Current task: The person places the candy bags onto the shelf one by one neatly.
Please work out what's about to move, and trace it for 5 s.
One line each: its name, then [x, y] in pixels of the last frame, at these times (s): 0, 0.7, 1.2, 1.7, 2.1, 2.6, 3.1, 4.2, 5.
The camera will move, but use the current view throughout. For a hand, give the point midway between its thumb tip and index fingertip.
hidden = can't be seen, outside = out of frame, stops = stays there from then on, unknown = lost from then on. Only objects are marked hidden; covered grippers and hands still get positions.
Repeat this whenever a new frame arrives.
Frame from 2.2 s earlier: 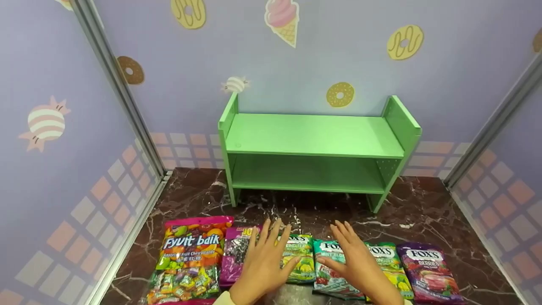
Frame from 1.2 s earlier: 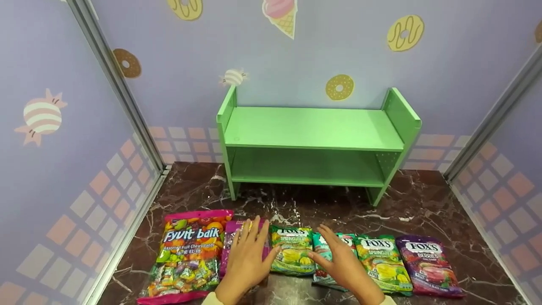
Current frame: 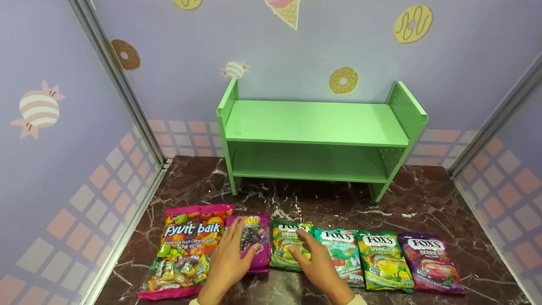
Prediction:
left hand: [248, 228] [239, 232] [235, 233] stops
right hand: [289, 234] [271, 236] [266, 238] stops

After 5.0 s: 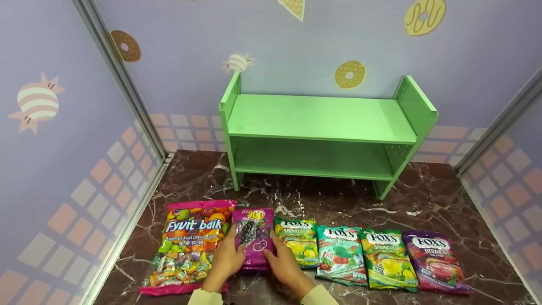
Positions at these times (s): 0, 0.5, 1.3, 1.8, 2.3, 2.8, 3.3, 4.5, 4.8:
stack of magenta Lot 100 candy bags: [252, 236] [254, 234] [252, 228] [255, 225] [263, 221] [270, 217] [278, 212] [284, 201] [286, 198]
left hand: [237, 231] [236, 226] [232, 222] [236, 218] [243, 215] [250, 212] [257, 208] [263, 198] [264, 196]
right hand: [264, 235] [265, 233] [264, 229] [268, 226] [275, 223] [284, 220] [291, 216] [299, 204] [301, 203]

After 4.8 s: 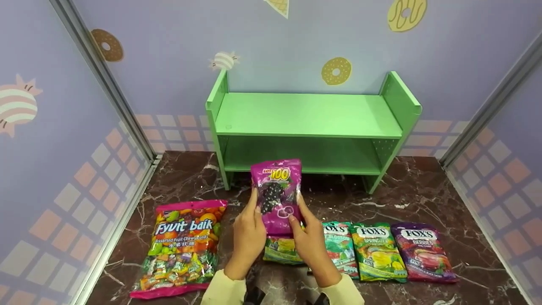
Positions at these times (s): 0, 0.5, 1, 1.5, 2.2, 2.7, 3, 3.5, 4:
stack of magenta Lot 100 candy bags: [276, 196] [280, 192] [285, 187] [289, 182] [293, 174] [297, 167] [299, 163] [304, 156] [307, 151]
left hand: [254, 194] [258, 190] [262, 184] [265, 178] [269, 170] [273, 163] [275, 159] [280, 149] [284, 143]
right hand: [291, 199] [295, 196] [301, 192] [304, 186] [308, 179] [312, 172] [314, 169] [319, 160] [322, 153]

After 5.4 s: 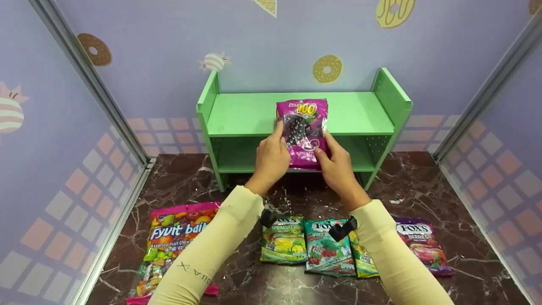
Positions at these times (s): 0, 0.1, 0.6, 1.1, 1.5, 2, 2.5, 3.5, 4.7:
stack of magenta Lot 100 candy bags: [302, 134] [302, 132] [302, 128] [302, 124] [302, 122] [300, 121] stops
left hand: [280, 125] [280, 123] [281, 117] [281, 112] [281, 110] [279, 109] [279, 108] [284, 111] [281, 123]
right hand: [317, 134] [317, 132] [317, 127] [317, 122] [317, 119] [317, 112] [316, 110] [310, 113] [313, 124]

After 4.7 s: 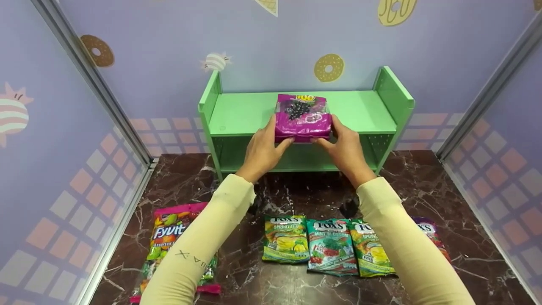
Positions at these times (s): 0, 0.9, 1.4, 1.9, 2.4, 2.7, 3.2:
stack of magenta Lot 100 candy bags: [302, 116] [304, 112] [305, 110] [307, 109] [312, 108] [315, 107] [320, 107]
left hand: [282, 123] [285, 120] [288, 118] [290, 117] [295, 117] [298, 117] [302, 116]
right hand: [315, 123] [317, 116] [319, 114] [323, 114] [329, 114] [332, 114] [337, 114]

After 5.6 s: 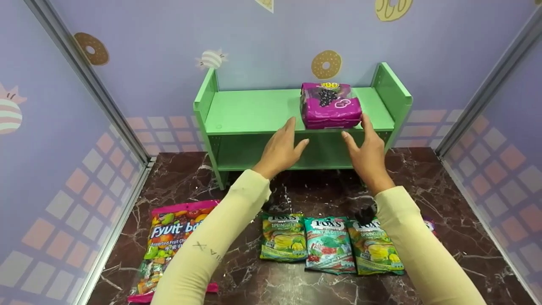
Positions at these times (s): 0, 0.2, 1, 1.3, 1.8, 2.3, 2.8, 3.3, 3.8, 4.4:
left hand: [298, 125] [295, 129] [288, 143] [288, 149] [283, 161] [269, 168] [246, 171] [225, 182] [216, 194] [203, 206]
right hand: [350, 119] [350, 123] [342, 140] [336, 145] [331, 150] [325, 156] [309, 164] [284, 176] [270, 188] [253, 210]

